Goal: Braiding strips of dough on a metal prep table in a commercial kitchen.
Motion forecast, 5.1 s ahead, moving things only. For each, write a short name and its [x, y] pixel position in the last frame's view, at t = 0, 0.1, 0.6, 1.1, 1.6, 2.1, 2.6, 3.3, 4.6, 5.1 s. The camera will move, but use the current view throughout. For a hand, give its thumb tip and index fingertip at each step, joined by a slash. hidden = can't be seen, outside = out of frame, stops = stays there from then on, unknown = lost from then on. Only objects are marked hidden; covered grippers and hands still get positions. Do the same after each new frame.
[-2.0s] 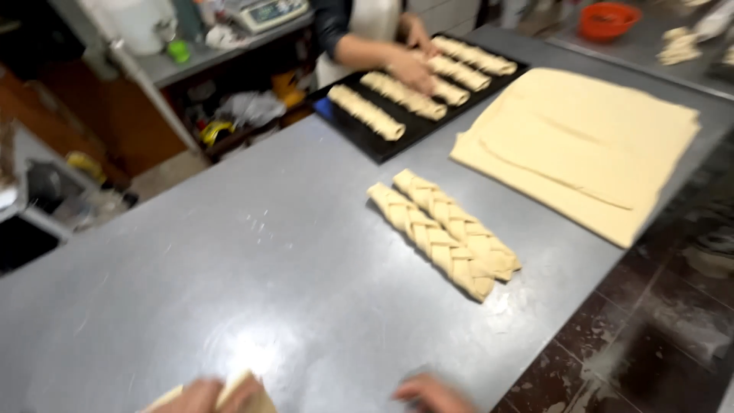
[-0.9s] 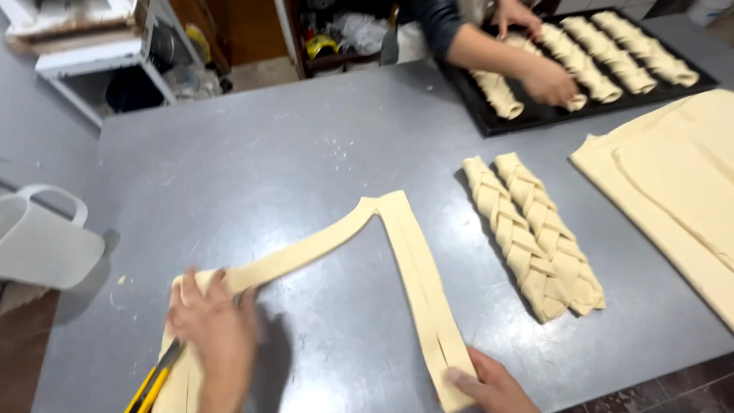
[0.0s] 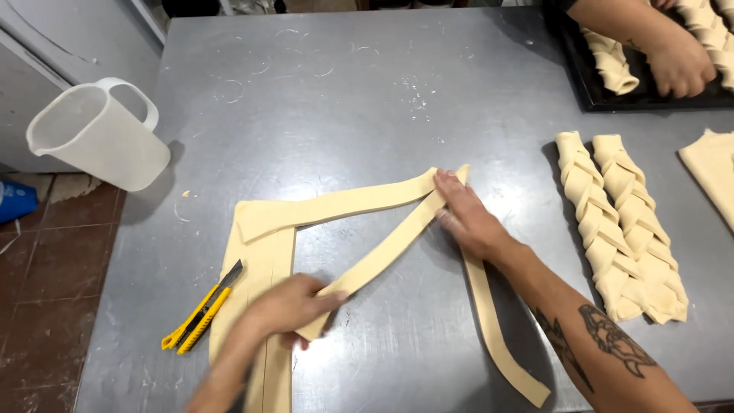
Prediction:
three-strand dough piece for braiding (first): [401, 237] [403, 235] [403, 234] [412, 223] [457, 257] [462, 244] [451, 249] [450, 264] stops
three-strand dough piece for braiding (second): [262, 321] [262, 321] [262, 321] [277, 348] [253, 315] stops
left hand: [341, 287]/[327, 299] [315, 265]/[293, 267] [303, 215]/[289, 198] [313, 213]/[289, 201] [486, 248]/[460, 212] [367, 288]/[340, 269] [424, 333]/[402, 311] [450, 385]/[482, 368] [464, 394]/[430, 355] [444, 387]/[437, 378]
right hand: [438, 214]/[446, 174] [452, 220]/[466, 182] [545, 324]/[566, 303] [497, 376]/[477, 364] [540, 356]/[535, 328] [593, 351]/[622, 342] [526, 392]/[546, 345] [535, 351]/[552, 330] [481, 386]/[489, 368] outside/[480, 358]

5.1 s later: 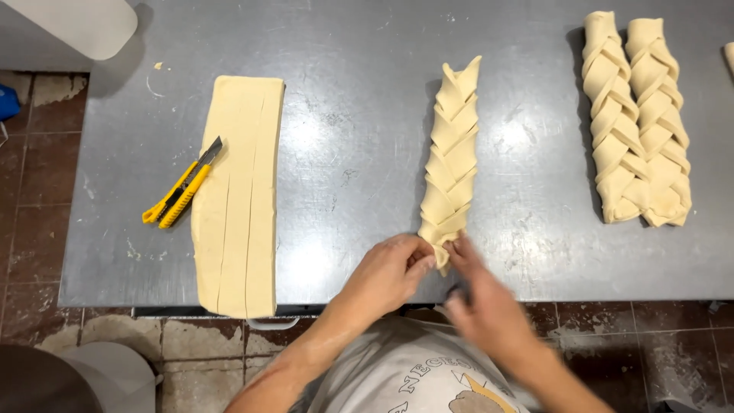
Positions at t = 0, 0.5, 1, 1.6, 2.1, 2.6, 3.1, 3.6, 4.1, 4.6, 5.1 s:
three-strand dough piece for braiding (first): [452, 161] [461, 139] [460, 137] [492, 120] [559, 105] stops
three-strand dough piece for braiding (second): [240, 195] [240, 195] [240, 195] [240, 195] [240, 195] [240, 195] [185, 188] [451, 84] [463, 106] [457, 116] [401, 96]
yellow utility knife: [183, 187] [183, 187] [183, 187] [183, 187] [183, 187] [111, 156] [120, 159] [127, 161] [133, 163] stops
left hand: [431, 259]/[425, 253] [398, 77]/[386, 99] [410, 41]/[425, 61] outside [430, 118]/[413, 77] [153, 130]/[109, 106] [236, 96]/[176, 87] outside [342, 126]/[332, 145] [486, 270]/[485, 216] [310, 130]/[317, 132]
right hand: [465, 289]/[472, 237] [435, 187]/[453, 159] [562, 206]/[583, 148] [482, 218]/[505, 209] [623, 217]/[638, 199] [376, 283]/[384, 269] [272, 270]/[289, 211] [403, 211]/[394, 193] [487, 210]/[473, 215] [623, 157]/[601, 154] [425, 84]/[452, 41]

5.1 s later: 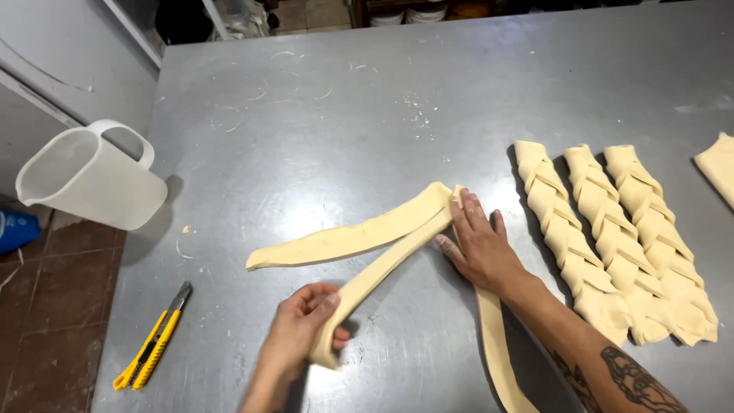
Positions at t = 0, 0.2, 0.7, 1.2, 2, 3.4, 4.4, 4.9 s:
three-strand dough piece for braiding (second): [413, 241] [412, 241] [418, 243] [456, 275] [426, 282] [430, 296] stops
left hand: [334, 298]/[339, 292] [281, 259]/[259, 244] [351, 250]/[343, 241] [451, 258]/[441, 225] [300, 310]/[291, 309] [385, 397]/[345, 373] outside outside/[384, 406]
right hand: [437, 239]/[455, 197] [448, 246]/[460, 206] [546, 387]/[527, 351] [534, 385]/[528, 386] outside/[469, 380] [534, 364]/[554, 354] outside/[460, 393] outside/[444, 397]

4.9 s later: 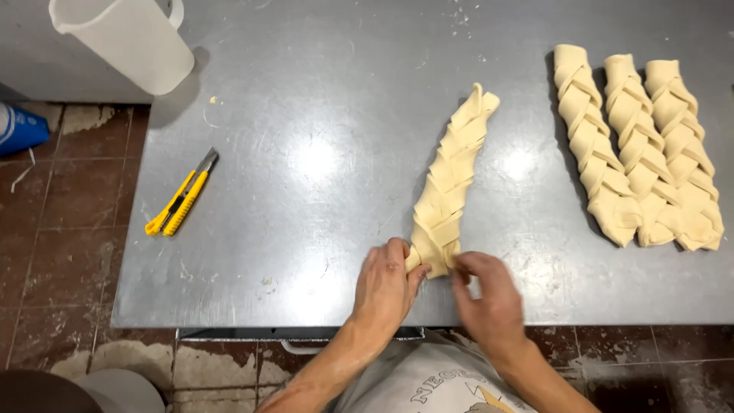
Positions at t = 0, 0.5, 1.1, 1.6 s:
left hand: [428, 268]/[404, 255] [428, 265]/[425, 255] [472, 87]/[432, 81] [411, 105]/[427, 116]
right hand: [452, 276]/[461, 251] [453, 293]/[457, 263] [421, 236]/[470, 206] [603, 199]/[656, 174]

